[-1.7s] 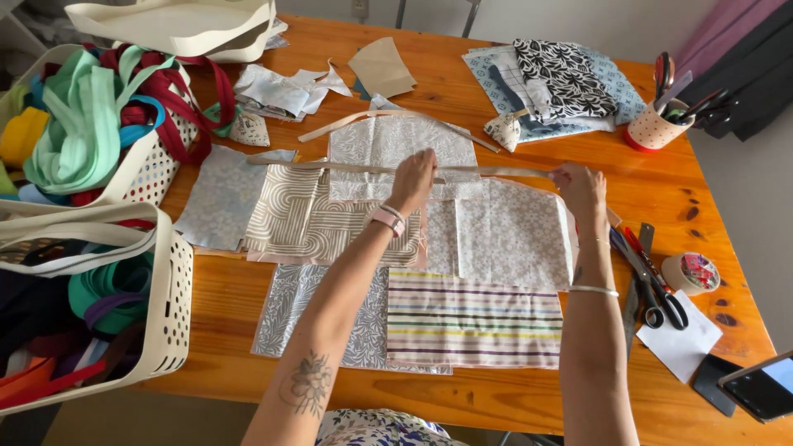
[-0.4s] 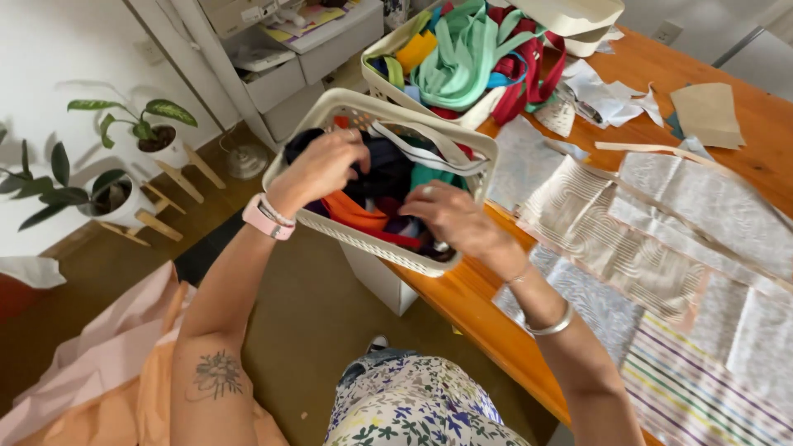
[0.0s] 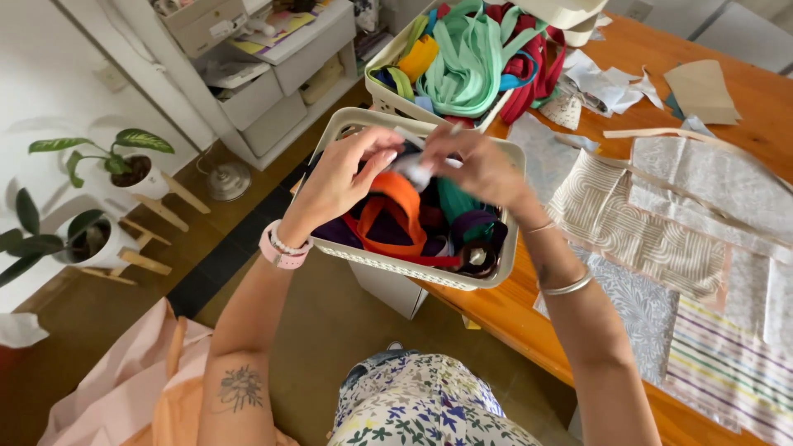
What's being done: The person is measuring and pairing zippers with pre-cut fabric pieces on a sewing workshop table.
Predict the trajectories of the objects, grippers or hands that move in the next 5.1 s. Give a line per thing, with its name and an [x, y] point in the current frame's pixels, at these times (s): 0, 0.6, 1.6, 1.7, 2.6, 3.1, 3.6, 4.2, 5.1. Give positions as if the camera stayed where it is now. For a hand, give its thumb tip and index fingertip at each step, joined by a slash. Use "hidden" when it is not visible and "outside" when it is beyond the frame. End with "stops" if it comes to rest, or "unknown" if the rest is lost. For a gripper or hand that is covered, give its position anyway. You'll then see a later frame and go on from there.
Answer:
grey zipper: [411, 165] [604, 121] [750, 364] [756, 360] [760, 369] [749, 362] [703, 351] [700, 365] [734, 336]
grey leaf-print fabric piece: [619, 316] [619, 316] [619, 316] [619, 316] [615, 316] [589, 311] [580, 310] [588, 314] [588, 314]
striped fabric piece: [731, 365] [731, 365] [731, 365] [731, 365] [731, 365] outside outside outside outside
left hand: [393, 154]/[403, 143] [465, 137]/[460, 139] [576, 282]/[576, 273] [581, 272]/[586, 263] [586, 311]/[585, 264] [536, 310]/[535, 262] [586, 338]/[590, 281] [585, 314]/[584, 281] [567, 251]/[543, 233]
right hand: [423, 170]/[416, 166] [686, 105]/[685, 108] [680, 336]/[674, 312] [650, 323]/[657, 289] [677, 322]/[681, 300] [686, 333]/[676, 318] [692, 357]/[697, 339] [767, 420]/[767, 381] outside

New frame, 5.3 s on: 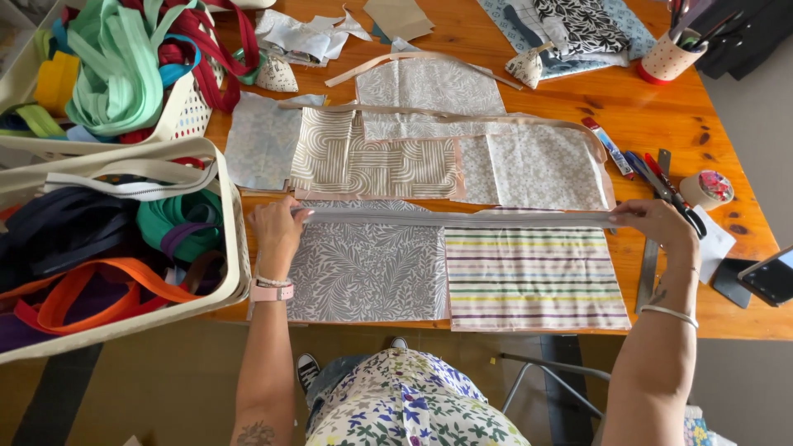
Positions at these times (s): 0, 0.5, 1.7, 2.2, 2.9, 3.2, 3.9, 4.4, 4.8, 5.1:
grey zipper: [477, 219] [473, 220] [468, 212] [456, 221] [442, 217] [458, 207] [436, 220] stops
left hand: [312, 211]/[298, 208] [284, 210]/[282, 197] [281, 225]/[280, 208] [265, 223]/[264, 217] [397, 213]/[408, 202] [277, 230]/[271, 217] [286, 220]/[288, 219] [297, 219]/[299, 208] [300, 221]/[296, 204] [342, 214]/[345, 180]
right hand: [609, 217]/[609, 219] [537, 212]/[534, 199] [442, 206]/[436, 204] [421, 212]/[419, 213] [438, 223]/[434, 211] [433, 205]/[431, 204] [310, 202]/[307, 201] [315, 198]/[312, 201] [349, 190]/[344, 193] [354, 190]/[349, 193]

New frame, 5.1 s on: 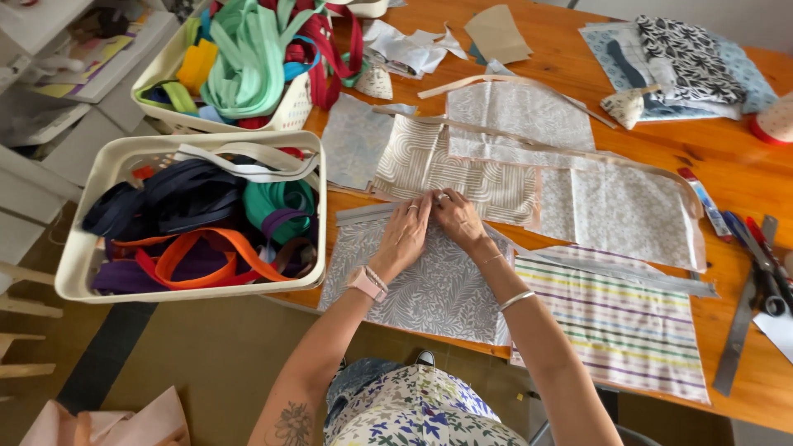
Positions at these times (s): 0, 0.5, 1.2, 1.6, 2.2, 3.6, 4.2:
black-handled scissors: [768, 279] [768, 279] [768, 279] [781, 268] outside [518, 273] [525, 276]
left hand: [420, 223]/[431, 191] [445, 226]/[432, 203] [509, 250]/[512, 236] [511, 242]/[514, 236] [505, 242]/[513, 241] [501, 244]/[506, 237] [522, 234]/[519, 237]
right hand: [435, 202]/[429, 203] [502, 236]/[495, 232] [536, 249]/[532, 251] [750, 300]/outside [785, 317]/outside [508, 267]/[498, 286] [511, 280]/[503, 287]

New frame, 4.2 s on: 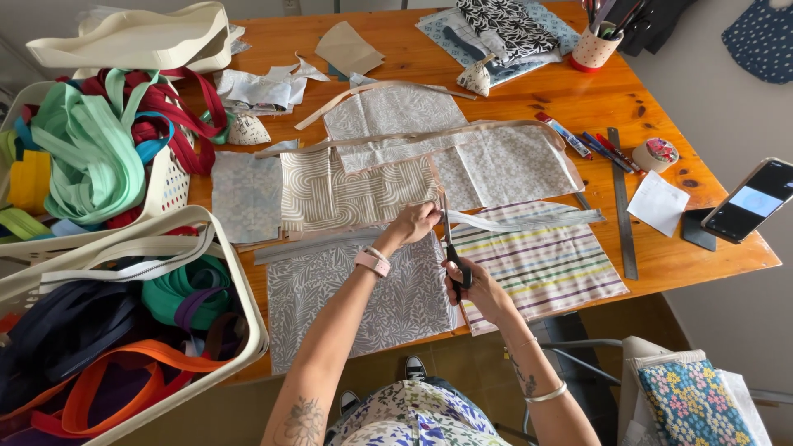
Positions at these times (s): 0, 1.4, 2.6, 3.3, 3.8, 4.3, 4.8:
grey zipper: [434, 218] [344, 239] [314, 286] [351, 240] [337, 241] [346, 246] [346, 246]
grey zipper offcut: hidden [519, 215] [113, 247] [95, 264] stops
black-handled scissors: [451, 254] [491, 263] hidden hidden [626, 247] stops
light blue zipper: hidden hidden hidden hidden hidden [120, 314] [216, 229]
left hand: [440, 217]/[439, 220] [438, 215]/[425, 207] [30, 310]/[7, 294] [266, 349]/[274, 341] [189, 330]/[193, 325] [125, 311]/[118, 322] [46, 271]/[24, 249]
right hand: [444, 261]/[441, 270] [474, 265]/[478, 251] [201, 276]/[165, 263] [381, 240]/[375, 226] [359, 242]/[350, 234] [257, 271]/[241, 269] [309, 226]/[297, 218]

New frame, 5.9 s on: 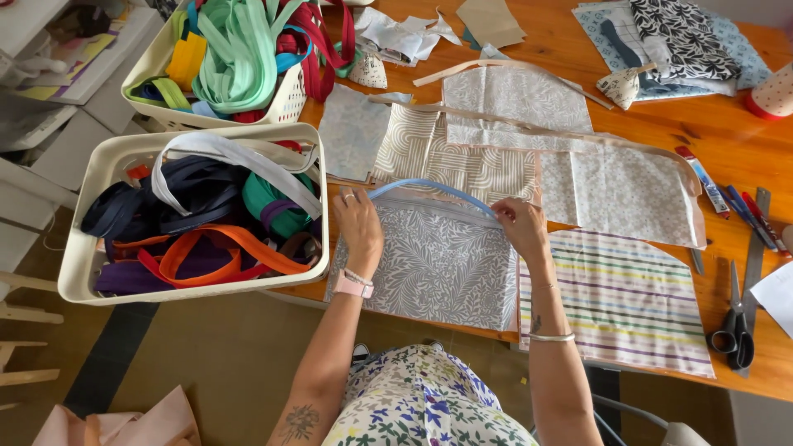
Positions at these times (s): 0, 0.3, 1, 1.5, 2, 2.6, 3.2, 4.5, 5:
light blue zipper: [428, 185] [425, 195] [433, 196] [431, 194] [438, 197] [626, 232] [661, 231] [643, 233] [656, 241]
left hand: [359, 203]/[360, 192] [348, 188]/[348, 183] [392, 225]/[400, 214] [431, 259]/[430, 246] [413, 202]/[415, 191] [526, 244]/[534, 238] [542, 259]/[554, 241] [574, 297]/[571, 270] [470, 282]/[466, 263]
right hand: [496, 217]/[491, 206] [502, 220]/[499, 210] [537, 217]/[541, 205] [524, 223]/[525, 212] [505, 218]/[504, 209] [687, 238]/[689, 235] [686, 267]/[699, 249] [646, 274]/[657, 259] [530, 240]/[525, 225]

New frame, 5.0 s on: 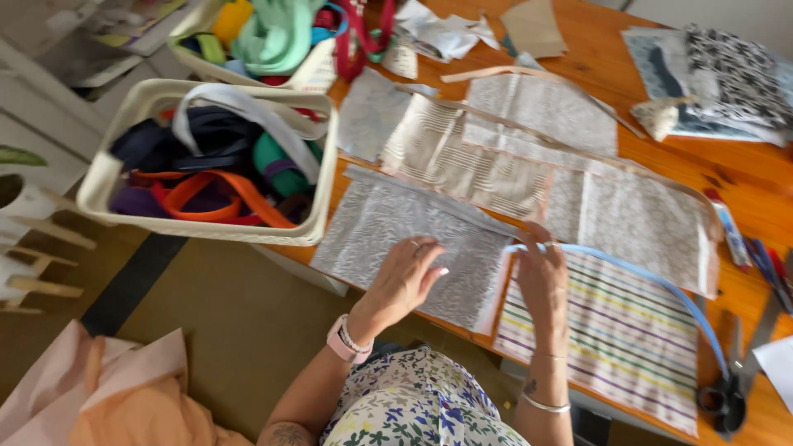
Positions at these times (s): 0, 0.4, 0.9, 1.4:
light blue zipper: [638, 269] [584, 254] [405, 194] [405, 194]
orange zipper: [204, 183] [204, 183] [245, 179] [126, 152]
left hand: [443, 273]/[443, 254] [269, 223]/[286, 217] [241, 183]/[243, 171] [175, 40]/[186, 51]
right hand: [517, 248]/[514, 231] [523, 258]/[515, 233] [265, 191]/[249, 186] [197, 96]/[196, 99]

